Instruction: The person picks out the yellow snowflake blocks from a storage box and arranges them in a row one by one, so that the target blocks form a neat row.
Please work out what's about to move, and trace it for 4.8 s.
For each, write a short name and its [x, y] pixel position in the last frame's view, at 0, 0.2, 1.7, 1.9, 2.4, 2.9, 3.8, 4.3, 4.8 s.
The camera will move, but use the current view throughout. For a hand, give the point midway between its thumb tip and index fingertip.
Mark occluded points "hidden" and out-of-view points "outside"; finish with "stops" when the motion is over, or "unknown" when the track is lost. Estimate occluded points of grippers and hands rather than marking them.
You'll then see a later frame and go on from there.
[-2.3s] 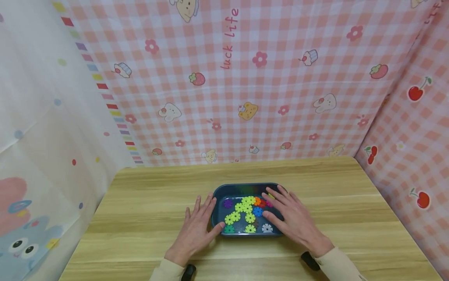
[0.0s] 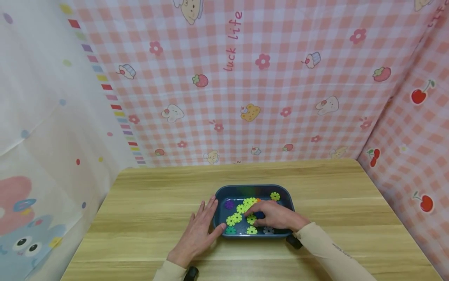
yellow snowflake block: [252, 219] [251, 220] [254, 213] [255, 213] [253, 221] [246, 232] [230, 257] [227, 263] [225, 269]
right hand: [246, 216] [246, 217] [249, 213] [250, 211] [247, 220] [241, 230] [227, 253] [223, 259] [222, 264]

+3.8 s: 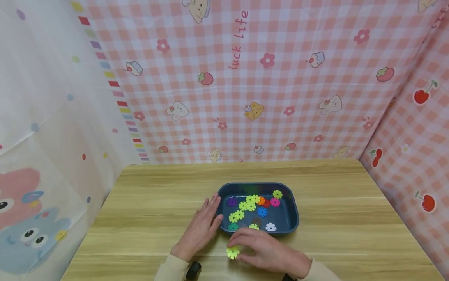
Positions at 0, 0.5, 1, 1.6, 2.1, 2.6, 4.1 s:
yellow snowflake block: [233, 252] [230, 259] [227, 264] [230, 268] stops
right hand: [229, 248] [226, 254] [225, 259] [225, 262] [225, 262] [230, 253] [251, 217]

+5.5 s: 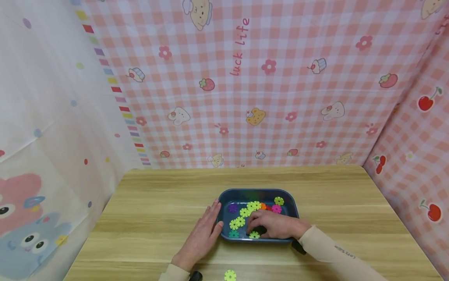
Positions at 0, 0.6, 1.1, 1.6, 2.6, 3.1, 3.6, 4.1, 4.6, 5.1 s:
yellow snowflake block: [254, 235] [254, 232] [254, 227] [256, 225] [256, 231] [255, 238] [255, 246] [252, 258] [251, 267] [248, 273]
right hand: [251, 233] [250, 230] [250, 225] [252, 222] [251, 228] [251, 236] [251, 244] [248, 252] [246, 262] [244, 267]

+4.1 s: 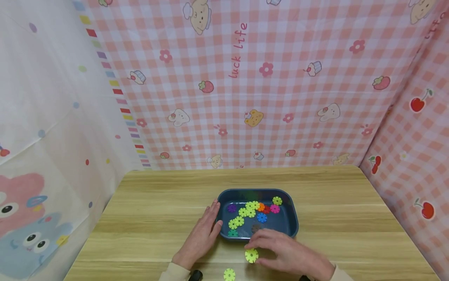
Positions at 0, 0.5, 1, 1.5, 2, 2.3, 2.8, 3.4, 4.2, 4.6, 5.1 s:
yellow snowflake block: [251, 255] [249, 264] [247, 270] [245, 273] stops
right hand: [247, 250] [245, 259] [243, 264] [241, 267] [240, 268] [240, 269] [239, 269] [239, 268] [245, 245] [250, 227] [248, 214]

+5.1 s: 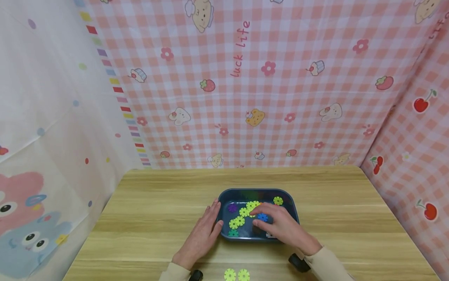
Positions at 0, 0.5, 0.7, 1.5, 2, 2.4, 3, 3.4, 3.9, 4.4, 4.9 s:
yellow snowflake block: [252, 213] [252, 213] [252, 213] [252, 218] [252, 219] [252, 220] [253, 223] [254, 219] [257, 226] [255, 246] [255, 267]
right hand: [249, 214] [247, 211] [247, 211] [247, 216] [248, 216] [248, 217] [249, 220] [249, 216] [252, 223] [252, 243] [251, 262]

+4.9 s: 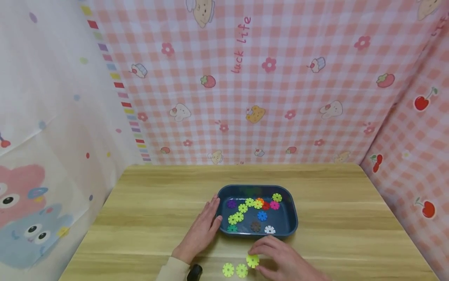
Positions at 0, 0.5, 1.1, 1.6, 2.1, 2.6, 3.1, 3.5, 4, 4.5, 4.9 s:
yellow snowflake block: [253, 261] [257, 267] stops
right hand: [249, 256] [251, 263] [250, 265] [250, 266] [253, 257] [259, 215] [258, 203] [256, 200] [255, 202] [254, 204] [255, 207]

